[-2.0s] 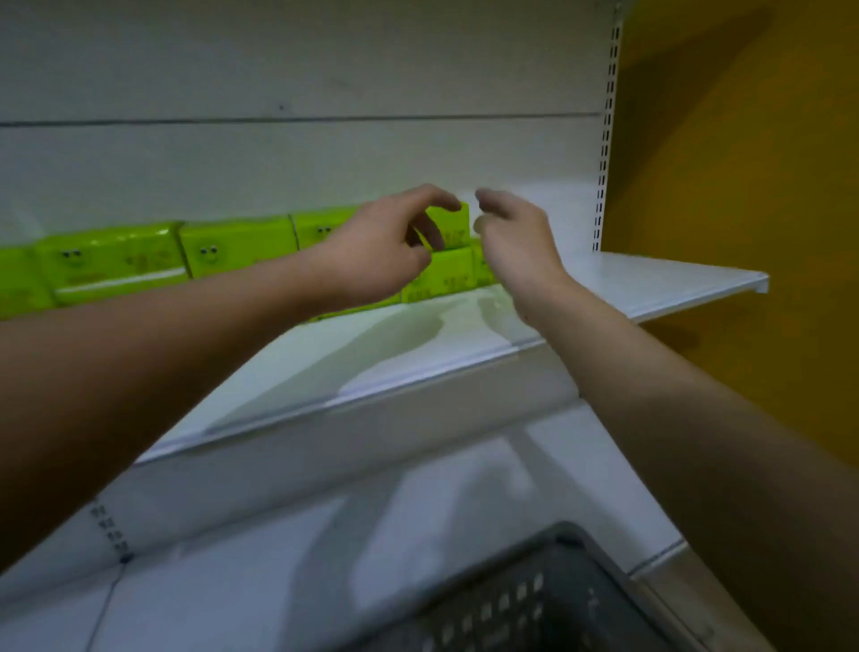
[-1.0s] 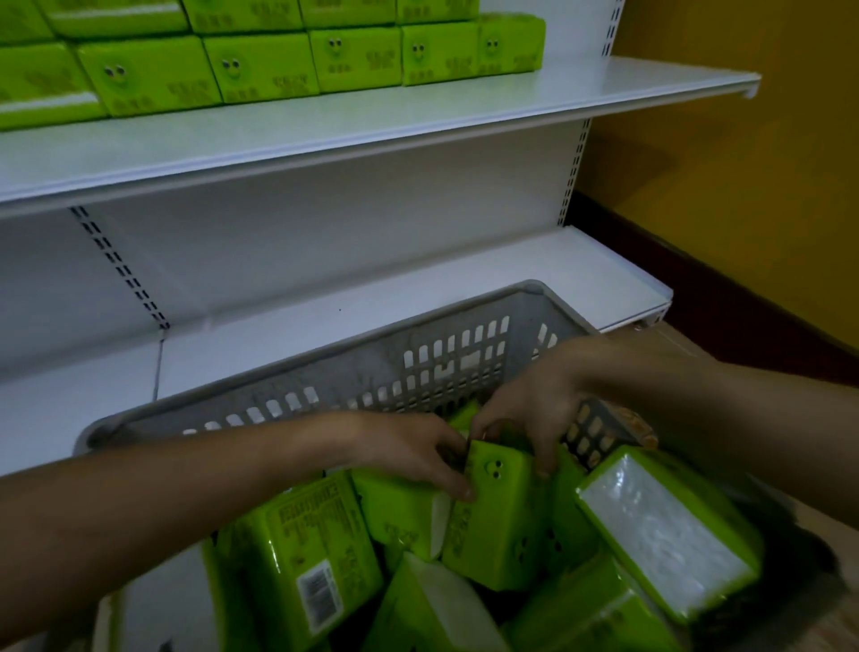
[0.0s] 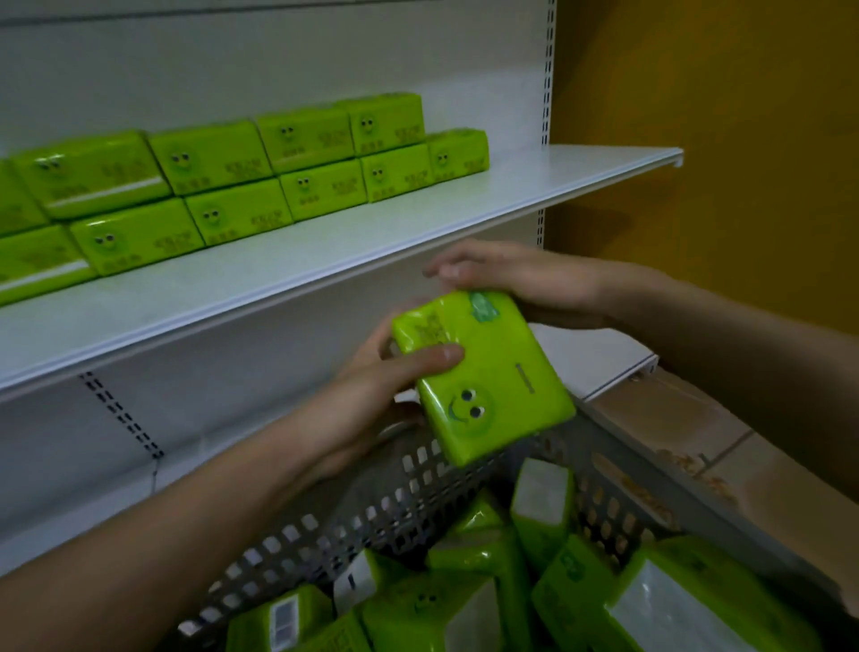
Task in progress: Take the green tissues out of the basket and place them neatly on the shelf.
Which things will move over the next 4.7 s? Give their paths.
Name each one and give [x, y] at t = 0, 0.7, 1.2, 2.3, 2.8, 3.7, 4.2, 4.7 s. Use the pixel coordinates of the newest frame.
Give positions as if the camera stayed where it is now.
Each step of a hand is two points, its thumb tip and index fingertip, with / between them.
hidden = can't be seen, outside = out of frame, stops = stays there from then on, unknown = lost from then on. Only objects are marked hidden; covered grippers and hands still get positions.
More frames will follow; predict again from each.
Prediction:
green tissue pack: [483, 374] [479, 132] [469, 86] [456, 109] stops
green tissue pack: [705, 605] [705, 605] [705, 605] [705, 605] [693, 629] [400, 279] [100, 235] [11, 284]
left hand: [459, 359]/[449, 317] [472, 130]/[447, 129] [445, 88]/[465, 46] [538, 295]/[557, 290] [722, 562]/[707, 557] [391, 293]/[414, 268] outside/[62, 184] outside
right hand: [440, 281]/[425, 282] [499, 116]/[511, 92] [481, 47]/[482, 45] [471, 205]/[459, 226] unknown

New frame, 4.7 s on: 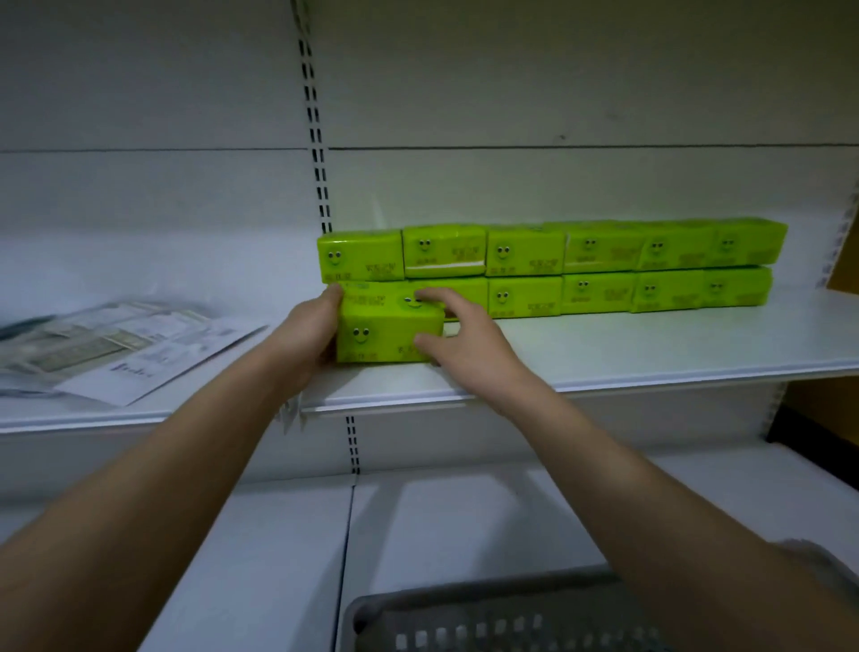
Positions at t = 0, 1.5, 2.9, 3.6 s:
green tissue pack: [389, 323] [362, 319] stops
green tissue pack: hidden outside [652, 631] [546, 316]
left hand: [342, 282]/[351, 302] outside outside/[631, 589] [530, 339]/[509, 289]
right hand: [414, 333]/[411, 292] outside [678, 623]/[621, 566] [551, 334]/[575, 261]

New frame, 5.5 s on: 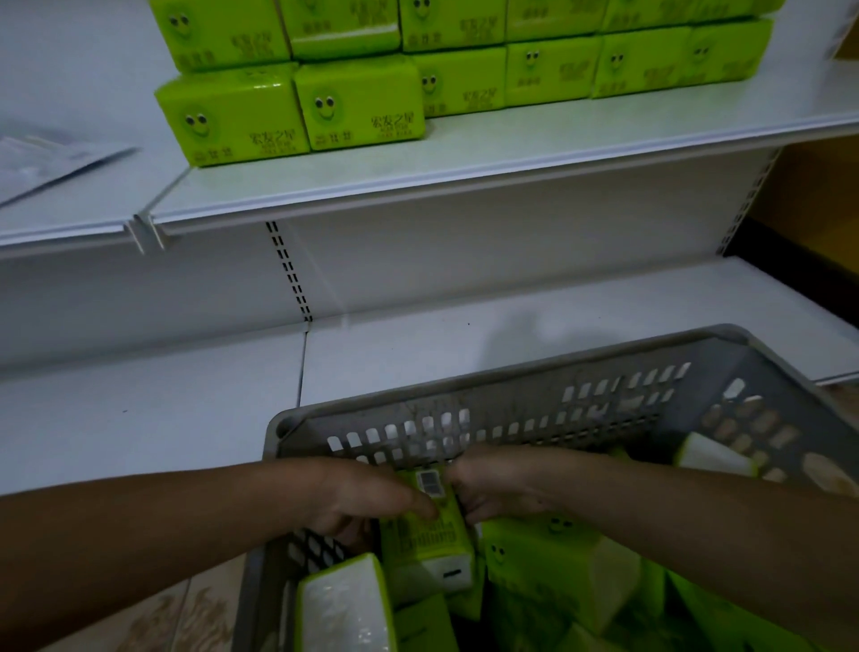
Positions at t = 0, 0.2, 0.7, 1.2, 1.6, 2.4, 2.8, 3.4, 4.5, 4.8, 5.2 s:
green tissue pack: [424, 531] [420, 535] [415, 539] [451, 471] [475, 405] outside outside [189, 45] stops
green tissue pack: [561, 565] [561, 565] [561, 565] [561, 565] [561, 565] hidden hidden hidden [578, 570] [558, 505] [604, 377]
right hand: [435, 489]/[429, 499] [446, 473]/[438, 483] [451, 492]/[447, 490] [496, 416]/[474, 421] [531, 361]/[479, 357] outside outside outside [586, 508]/[595, 513] [576, 448]/[573, 455] [635, 289]/[614, 275]

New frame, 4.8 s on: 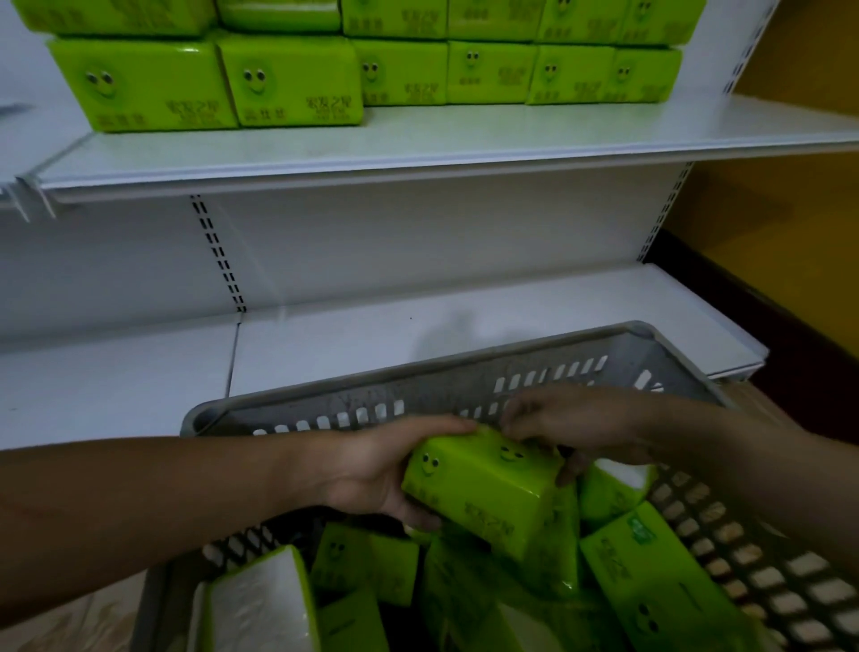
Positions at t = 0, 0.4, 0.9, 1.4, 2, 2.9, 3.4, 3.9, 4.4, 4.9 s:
green tissue pack: [483, 487] [517, 359] outside outside outside stops
green tissue pack: [259, 605] [259, 605] hidden hidden hidden hidden [325, 540] [406, 441] [438, 376] [466, 265]
left hand: [476, 432]/[485, 458] [487, 329]/[522, 297] outside outside outside unknown
right hand: [503, 432]/[500, 439] [551, 278]/[534, 266] outside outside outside [360, 598]/[340, 622] [352, 493]/[341, 544] [446, 476]/[424, 401] [490, 399]/[465, 343] [534, 374]/[531, 164]

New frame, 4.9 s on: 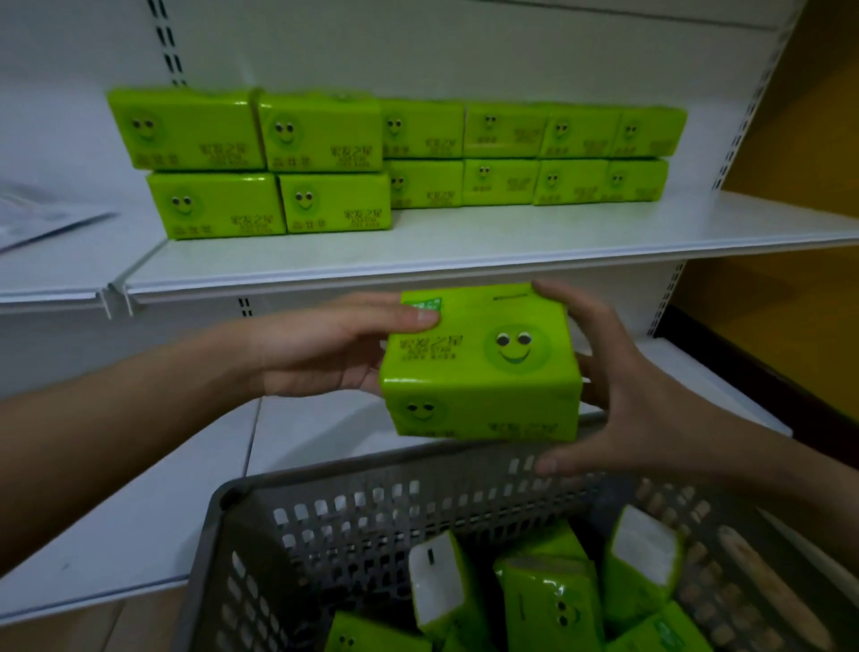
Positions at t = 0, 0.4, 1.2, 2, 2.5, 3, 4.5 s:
green tissue pack: [481, 363] [505, 197] [442, 178] [445, 197] stops
green tissue pack: [446, 587] hidden hidden [448, 576] [444, 585] [451, 569] [492, 74]
left hand: [442, 325]/[462, 323] [454, 202]/[456, 152] [445, 224]/[423, 169] [449, 542]/[449, 535] [440, 561]/[434, 564] [464, 563]/[448, 542] [485, 98]/[454, 12]
right hand: [543, 466]/[534, 284] [502, 215]/[535, 161] [469, 182]/[466, 153] [464, 497]/[458, 524] [449, 534]/[434, 546] [451, 481]/[439, 499] [478, 76]/[517, 31]

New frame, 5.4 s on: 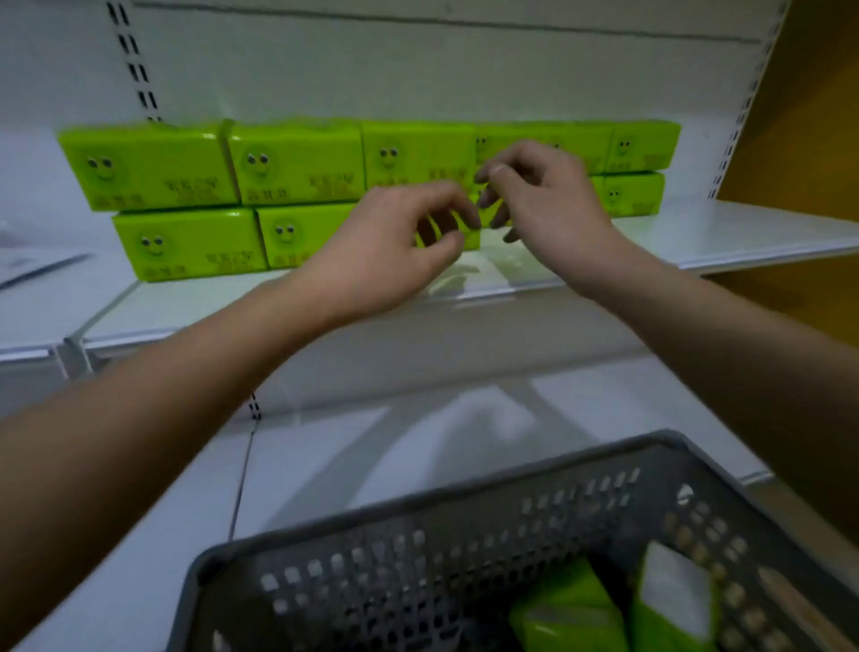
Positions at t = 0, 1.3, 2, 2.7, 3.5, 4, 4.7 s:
green tissue pack: [570, 629] outside [651, 496] [592, 252] [530, 215] [523, 217] [523, 217]
green tissue pack: [570, 587] [570, 587] [570, 587] [570, 587] [570, 587] [570, 587] [578, 639]
left hand: [460, 255]/[474, 249] outside/[559, 651] [652, 550]/[605, 417] [557, 283]/[555, 213] [569, 269]/[541, 229] [584, 373]/[603, 368] outside
right hand: [489, 189]/[476, 190] outside/[595, 637] [697, 432]/[651, 441] [642, 224]/[645, 230] [561, 220]/[557, 189] [618, 248]/[595, 246] [608, 614]/[606, 606]

